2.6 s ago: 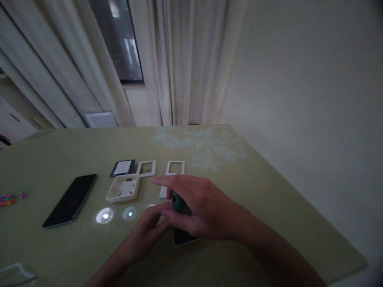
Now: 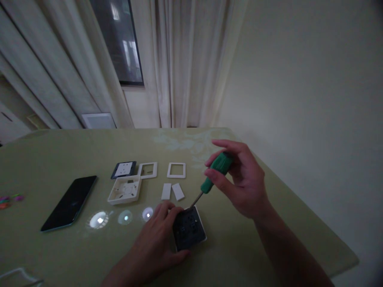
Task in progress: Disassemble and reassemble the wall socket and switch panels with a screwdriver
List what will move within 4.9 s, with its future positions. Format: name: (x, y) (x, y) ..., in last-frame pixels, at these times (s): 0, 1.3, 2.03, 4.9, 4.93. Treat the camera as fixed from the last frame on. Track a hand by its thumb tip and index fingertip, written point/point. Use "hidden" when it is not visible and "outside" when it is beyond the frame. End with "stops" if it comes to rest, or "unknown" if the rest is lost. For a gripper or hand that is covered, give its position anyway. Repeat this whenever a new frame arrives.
green-handled screwdriver: (211, 180) (212, 205) stops
black switch module: (189, 228) (183, 214) (182, 200) (175, 234) (175, 235)
white mounting box: (197, 242) (187, 226) stops
left hand: (181, 250)/(186, 215) (181, 229)/(173, 198) (179, 215)/(167, 187) unknown
right hand: (206, 172)/(214, 143) (196, 194)/(193, 206) (192, 200)/(192, 200) (171, 277)/(175, 211) (171, 277)/(175, 211)

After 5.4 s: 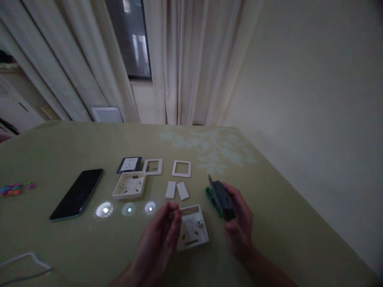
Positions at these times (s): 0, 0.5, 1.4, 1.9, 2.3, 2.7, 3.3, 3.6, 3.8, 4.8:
green-handled screwdriver: (215, 206) (215, 206) (215, 206) (215, 206) (215, 206) (215, 206) (215, 206) (215, 206) (215, 206) (243, 188)
black switch module: (222, 199) (228, 181) (226, 177) (197, 218) (201, 201) (206, 171) (200, 167) (200, 165) stops
white mounting box: (192, 227) (192, 227) (192, 227) (182, 234) (191, 230) (193, 227) (192, 226) (192, 226) (192, 226) (208, 182)
white switch rocker cover: (171, 190) (171, 190) (171, 190) (171, 190) (171, 190) (171, 190) (175, 187) (178, 181) stops
white switch rocker cover: (183, 191) (183, 191) (183, 191) (183, 191) (183, 191) (183, 191) (184, 189) (186, 182) stops
small metal screw: hidden (189, 163) hidden hidden (179, 168) stops
left hand: (171, 204)/(172, 207) (193, 154)/(190, 158) (181, 173)/(183, 176) (176, 243)/(184, 201) (179, 243)/(187, 201) (187, 251)/(191, 203) (179, 199)/(185, 188) (180, 188)/(185, 187) (180, 185)/(184, 183) (200, 191)/(210, 181)
right hand: (229, 227)/(220, 185) (235, 188)/(221, 177) (227, 184)/(220, 174) (193, 241)/(190, 207) (198, 214)/(197, 190) (214, 177)/(206, 175) (200, 179)/(199, 171) (203, 173)/(201, 169) (206, 185)/(208, 181) (237, 167)/(232, 174)

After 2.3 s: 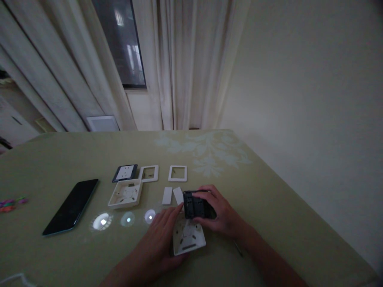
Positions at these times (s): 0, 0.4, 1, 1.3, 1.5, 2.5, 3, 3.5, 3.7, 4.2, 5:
green-handled screwdriver: (237, 247) (237, 247) (237, 247) (237, 247) (237, 247) (246, 192) (217, 231) (205, 226) (203, 224) (196, 227) (210, 233)
black switch module: (197, 205) (202, 174) (196, 171) (196, 169) stops
white mounting box: (189, 235) (191, 232) (190, 231) (190, 231) (190, 231) (204, 185) stops
white switch rocker cover: (167, 195) (167, 195) (173, 193) (176, 187) stops
white switch rocker cover: (178, 195) (178, 195) (181, 194) (183, 187) stops
left hand: (178, 250)/(184, 206) (187, 258)/(188, 208) (177, 204)/(182, 193) (178, 193)/(182, 191) (178, 190)/(182, 188) (198, 195)/(207, 184) (168, 209)/(175, 201) (163, 205)/(169, 197) (161, 207)/(167, 196) (159, 204)/(164, 195) (125, 188)/(121, 181)
right hand: (195, 218)/(193, 194) (210, 179)/(202, 178) (197, 182)/(195, 175) (199, 176)/(197, 173) (203, 188)/(205, 184) (232, 169)/(227, 176) (209, 194)/(201, 198) (188, 229)/(184, 214) (195, 220)/(192, 223) (195, 236)/(188, 228) (202, 204)/(191, 202)

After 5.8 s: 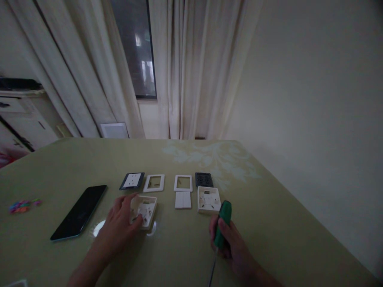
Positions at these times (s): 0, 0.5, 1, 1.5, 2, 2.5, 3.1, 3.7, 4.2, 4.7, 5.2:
green-handled screwdriver: (220, 237) (239, 217) (237, 212) (232, 218) (235, 215) (246, 212) (242, 213) (244, 212) (235, 232) (235, 228) (239, 222)
white mounting box: (144, 212) (199, 285) outside outside outside outside (224, 286) (204, 252) (207, 244) stops
dark socket panel with white face: (132, 180) (132, 180) (132, 180) (133, 182) (142, 179) outside (207, 280) (188, 248) (192, 242) stops
small metal screw: hidden hidden hidden hidden hidden (157, 184) (157, 184) (157, 184) (157, 184) (159, 182) (168, 188)
left hand: (139, 212)/(136, 196) (182, 271)/(192, 259) (163, 183)/(160, 181) (134, 189)/(134, 177) (146, 188)/(148, 182) outside/(206, 258) outside/(208, 252) (177, 273)/(185, 224) (185, 267)/(186, 223) (157, 182)/(159, 185) (165, 188)/(166, 187)
right hand: (218, 219)/(213, 235) (244, 200)/(234, 212) (244, 197)/(233, 208) (236, 202)/(225, 213) (240, 200)/(230, 211) (251, 197)/(241, 208) (246, 197)/(238, 209) (242, 201)/(238, 211) (218, 224)/(221, 230) (218, 220)/(222, 229) (226, 213)/(228, 223)

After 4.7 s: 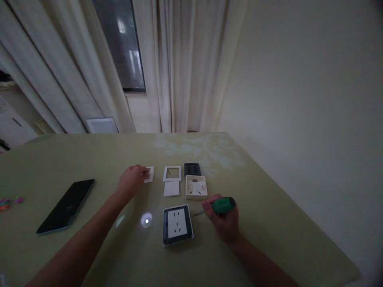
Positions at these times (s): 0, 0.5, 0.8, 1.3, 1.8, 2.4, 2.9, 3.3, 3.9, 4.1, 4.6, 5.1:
green-handled screwdriver: (216, 207) (219, 202) (221, 203) (220, 202) (219, 202) (220, 203) (220, 203) (219, 202) (218, 201) (216, 205) (204, 213) (204, 212)
small metal screw: (148, 173) (157, 177) (164, 207) (167, 220) (168, 222) (169, 224) hidden hidden hidden (168, 226) hidden hidden
left hand: (146, 173)/(148, 176) (154, 178)/(155, 177) (158, 206)/(162, 207) (162, 218)/(167, 219) (162, 221)/(170, 225) (158, 226)/(171, 226) (162, 227)/(171, 228) (163, 231)/(171, 230) (158, 227)/(174, 226) (159, 220)/(170, 214) (168, 245)/(175, 206) (170, 245)/(173, 207)
right hand: (201, 202)/(205, 209) (208, 195)/(210, 204) (210, 194)/(212, 204) (209, 195)/(211, 203) (210, 195)/(212, 204) (210, 195)/(211, 204) (209, 196)/(211, 204) (209, 194)/(211, 203) (209, 192)/(214, 204) (203, 194)/(211, 210) (191, 212)/(194, 218) (190, 212)/(192, 217)

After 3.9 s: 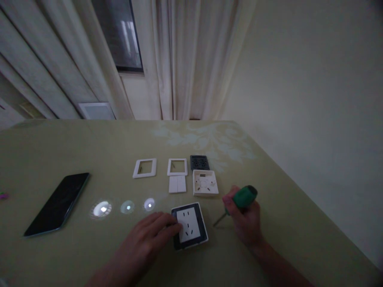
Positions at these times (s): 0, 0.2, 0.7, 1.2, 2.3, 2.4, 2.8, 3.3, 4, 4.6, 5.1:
green-handled screwdriver: (236, 204) (231, 208) (216, 214) (215, 212) (205, 228) (205, 230) (206, 235) (214, 224) (216, 227) (212, 227) (209, 222)
white mounting box: (205, 225) (205, 225) (205, 230) (207, 229) (181, 241) (181, 241) (182, 241) (183, 237) (185, 238) (183, 234) (181, 229)
dark socket panel with white face: (189, 226) (189, 226) (189, 225) (189, 224) (196, 236) (196, 236) (197, 235) (200, 229) (200, 231) (197, 227) (193, 226)
left hand: (165, 229)/(182, 228) (166, 222)/(178, 215) (175, 245)/(182, 206) (178, 246)/(181, 206) (188, 264)/(189, 215) (189, 266)/(188, 213) (186, 268)/(188, 213) (185, 258)/(183, 206) (187, 259)/(184, 208) (188, 254)/(187, 209) (186, 251)/(188, 210)
right hand: (224, 194)/(228, 206) (216, 195)/(225, 211) (201, 212)/(204, 219) (200, 212)/(201, 216) (205, 266)/(194, 215) (205, 266)/(193, 214) (204, 266)/(194, 218) (206, 264)/(199, 207) (204, 264)/(197, 208) (200, 261)/(195, 209) (198, 244)/(195, 202)

